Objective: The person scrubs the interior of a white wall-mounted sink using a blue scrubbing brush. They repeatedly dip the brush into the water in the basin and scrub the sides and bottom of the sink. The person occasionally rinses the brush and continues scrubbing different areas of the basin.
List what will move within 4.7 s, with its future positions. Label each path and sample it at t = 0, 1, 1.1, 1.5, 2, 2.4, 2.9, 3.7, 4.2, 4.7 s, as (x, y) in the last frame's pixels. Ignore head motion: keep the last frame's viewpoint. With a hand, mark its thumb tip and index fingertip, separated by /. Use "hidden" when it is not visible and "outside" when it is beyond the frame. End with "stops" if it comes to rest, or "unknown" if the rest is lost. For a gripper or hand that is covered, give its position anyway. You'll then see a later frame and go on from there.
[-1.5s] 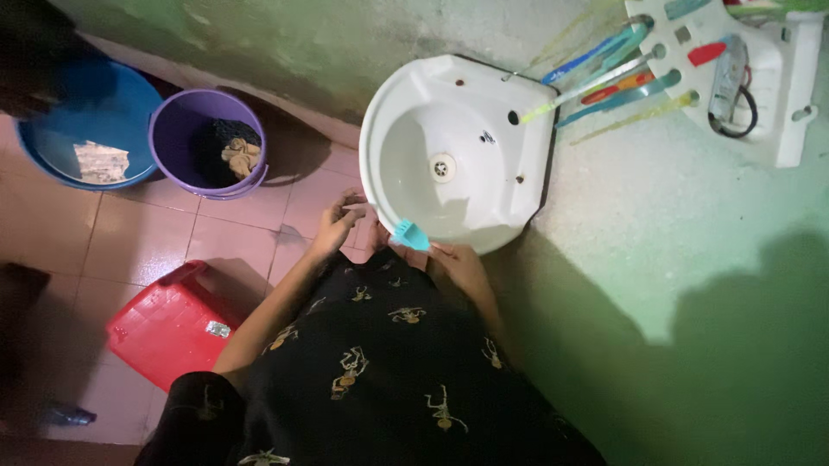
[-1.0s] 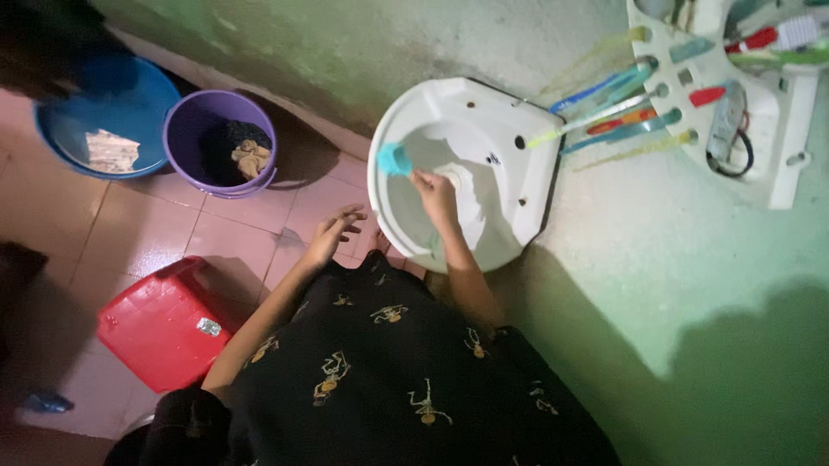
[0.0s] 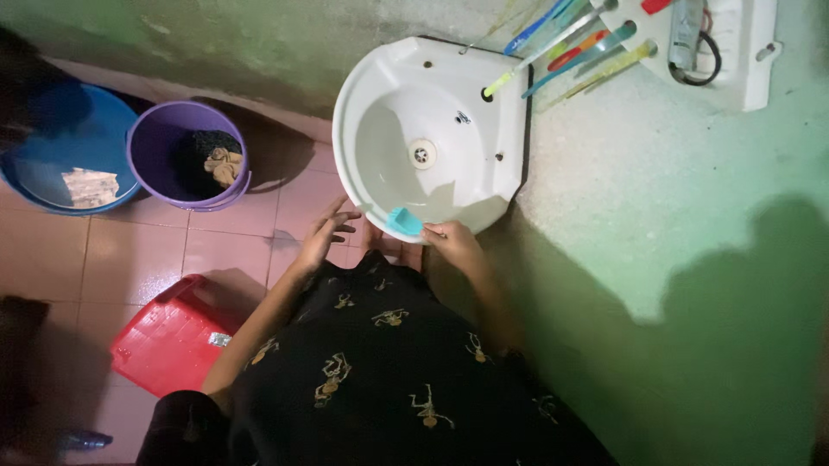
turquoise scrubbing brush: (408, 223) (364, 177) (375, 205) (380, 212) (375, 60) (359, 168) (427, 215) (361, 77) (392, 213) (369, 174)
left hand: (340, 216)/(344, 194) (324, 206)/(330, 186) (325, 205)/(332, 185) (331, 202)/(339, 185) (318, 209)/(323, 189) (322, 210)/(329, 192) (343, 216)/(348, 196) (301, 208)/(302, 188) (327, 207)/(333, 184) (332, 209)/(341, 189)
right hand: (424, 235)/(424, 230) (384, 194)/(385, 191) (389, 214)/(388, 204) (396, 220)/(395, 212) (386, 74)/(390, 77) (378, 181)/(377, 178) (440, 234)/(444, 210) (373, 93)/(375, 87) (409, 224)/(408, 219) (386, 181)/(385, 174)

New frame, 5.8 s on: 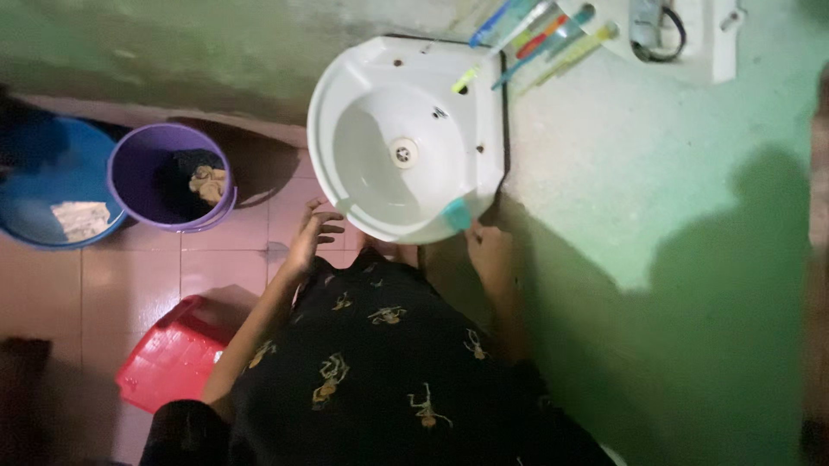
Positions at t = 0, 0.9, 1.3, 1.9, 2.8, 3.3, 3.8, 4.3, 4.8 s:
turquoise scrubbing brush: (459, 217) (469, 104) (476, 189) (360, 191) (335, 176) (473, 207) (476, 123) (489, 148) (473, 131)
left hand: (319, 213)/(325, 200) (262, 237)/(272, 224) (252, 243)/(255, 230) (296, 236)/(303, 226) (309, 194)/(302, 173) (345, 215)/(331, 170) (362, 219)/(347, 172) (365, 203)/(350, 174) (361, 209)/(353, 188)
right hand: (466, 225)/(471, 228) (473, 119)/(476, 128) (480, 199)/(486, 197) (373, 198)/(375, 199) (349, 186)/(354, 183) (477, 219)/(481, 239) (480, 138)/(482, 145) (491, 165)/(497, 168) (476, 151)/(479, 153)

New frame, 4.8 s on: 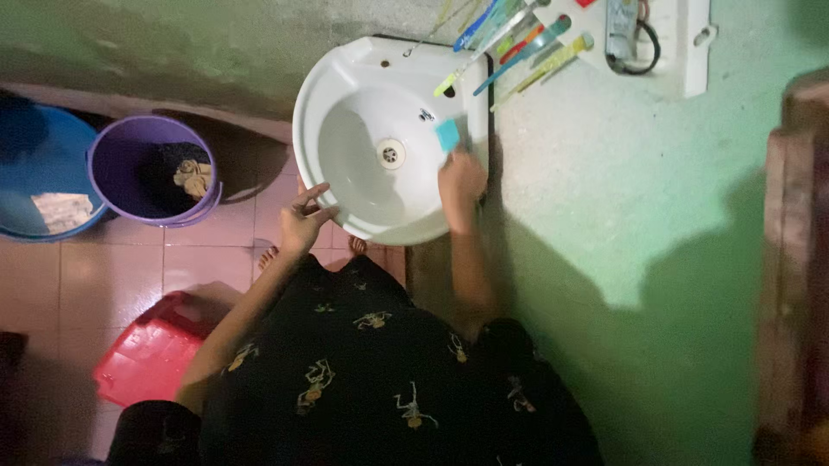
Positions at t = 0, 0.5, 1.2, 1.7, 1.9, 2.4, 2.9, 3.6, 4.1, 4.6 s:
turquoise scrubbing brush: (448, 137) (454, 156) (453, 98) (444, 200) (445, 156) (453, 142) (448, 119) (448, 150) (378, 82) (458, 92)
right hand: (451, 157)/(454, 159) (460, 172)/(462, 178) (458, 110)/(461, 112) (448, 219)/(453, 224) (447, 173)/(451, 180) (458, 154)/(462, 159) (456, 133)/(460, 134) (450, 166)/(456, 173) (388, 101)/(391, 105) (464, 99)/(471, 104)

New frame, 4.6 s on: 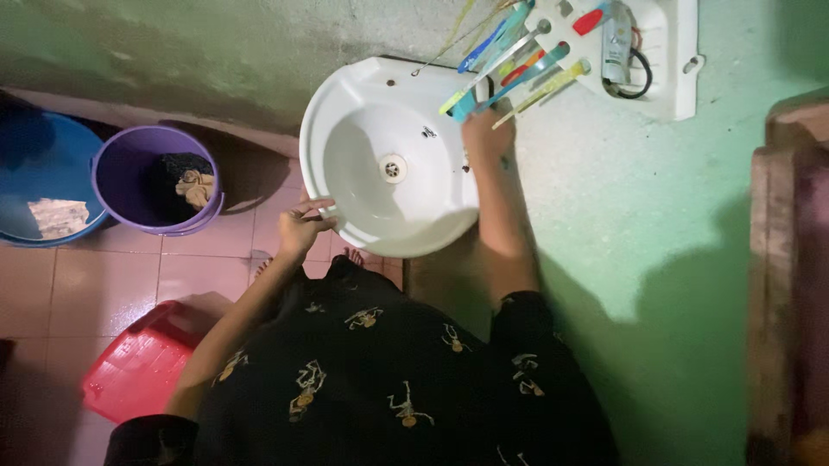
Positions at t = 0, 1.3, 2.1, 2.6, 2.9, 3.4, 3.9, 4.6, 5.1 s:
turquoise scrubbing brush: (464, 107) (455, 98) (403, 76) (374, 68) (364, 64) (369, 70) (344, 88) (348, 128) (360, 153)
left hand: (335, 221)/(332, 203) (338, 217)/(336, 205) (340, 215)/(337, 211) (336, 214)/(334, 208) (335, 214)/(333, 208) (335, 212)/(333, 209) (339, 213)/(336, 211) (322, 217)/(321, 199) (321, 230)/(324, 218)
right hand: (470, 114)/(477, 120) (461, 116)/(466, 111) (411, 81)/(422, 82) (377, 65)/(391, 63) (373, 61)/(384, 52) (373, 65)/(383, 55) (348, 90)/(364, 86) (357, 134)/(375, 141) (370, 158)/(383, 167)

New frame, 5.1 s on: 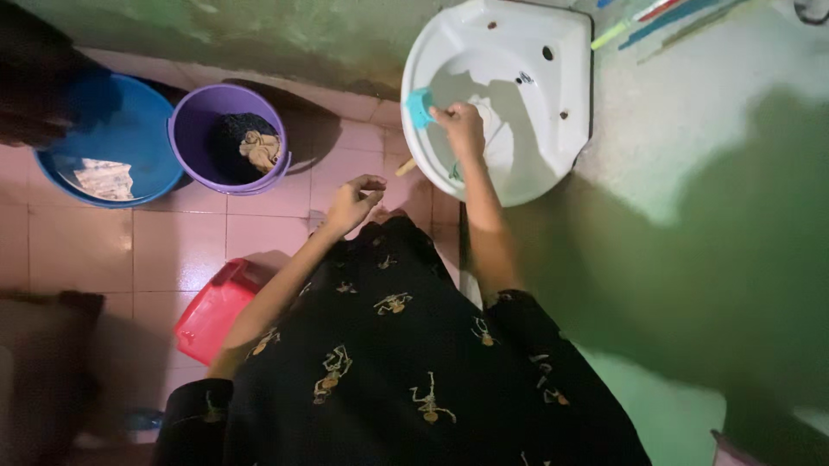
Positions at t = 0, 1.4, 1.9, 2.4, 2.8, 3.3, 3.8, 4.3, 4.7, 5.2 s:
turquoise scrubbing brush: (421, 110) (384, 118) (407, 158) (453, 160) (481, 7) (441, 21) (440, 21) (417, 42) (418, 103) (421, 126)
left hand: (380, 193)/(383, 181) (370, 197)/(364, 185) outside/(407, 345) outside/(432, 390) (410, 145)/(377, 116) (406, 159)/(398, 162) (426, 152)/(413, 148) (433, 154)/(416, 149) (433, 153)/(419, 148) (433, 151)/(415, 142)
right hand: (432, 115)/(445, 125) (390, 120)/(407, 132) (414, 159)/(423, 176) (462, 175)/(474, 161) (487, 16)/outside (449, 27)/(460, 13) (444, 24)/(456, 12) (420, 42)/(426, 35) (425, 100)/(430, 95) (426, 125)/(436, 123)

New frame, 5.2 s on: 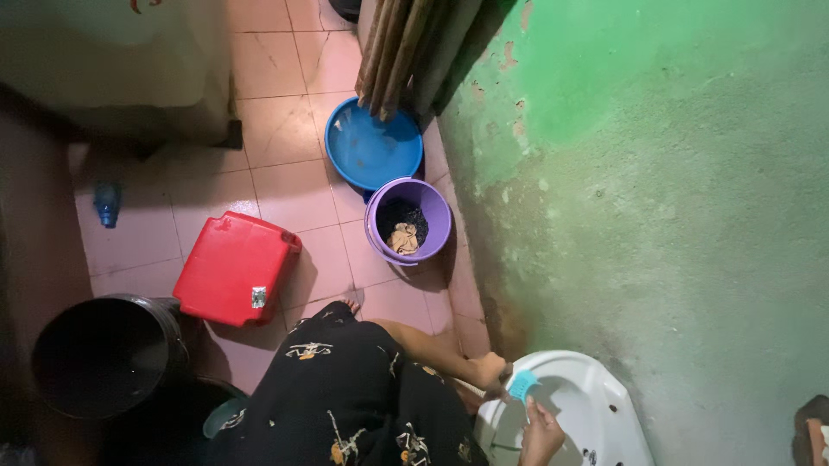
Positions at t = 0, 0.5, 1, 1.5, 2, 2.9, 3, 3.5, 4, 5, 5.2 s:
turquoise scrubbing brush: (523, 387) (553, 357) (539, 365) (530, 368) (556, 389) outside (522, 448) (553, 378) (518, 386) (554, 395) (574, 394)
left hand: (506, 403)/(502, 380) (507, 395)/(502, 377) (507, 377)/(504, 361) (517, 365)/(510, 361) (527, 387)/(536, 348) (523, 385)/(532, 348) (519, 390)/(538, 353) (500, 393)/(538, 383) (503, 391)/(544, 387) (506, 391)/(543, 392) (506, 391)/(545, 396)
right hand: (529, 393)/(530, 398) (556, 360)/(564, 365) (544, 368)/(550, 369) (533, 378)/(537, 373) (534, 406)/(569, 397) outside outside (550, 396)/(544, 394) (518, 424)/(516, 414) (542, 406)/(538, 404) (560, 406)/(554, 404)

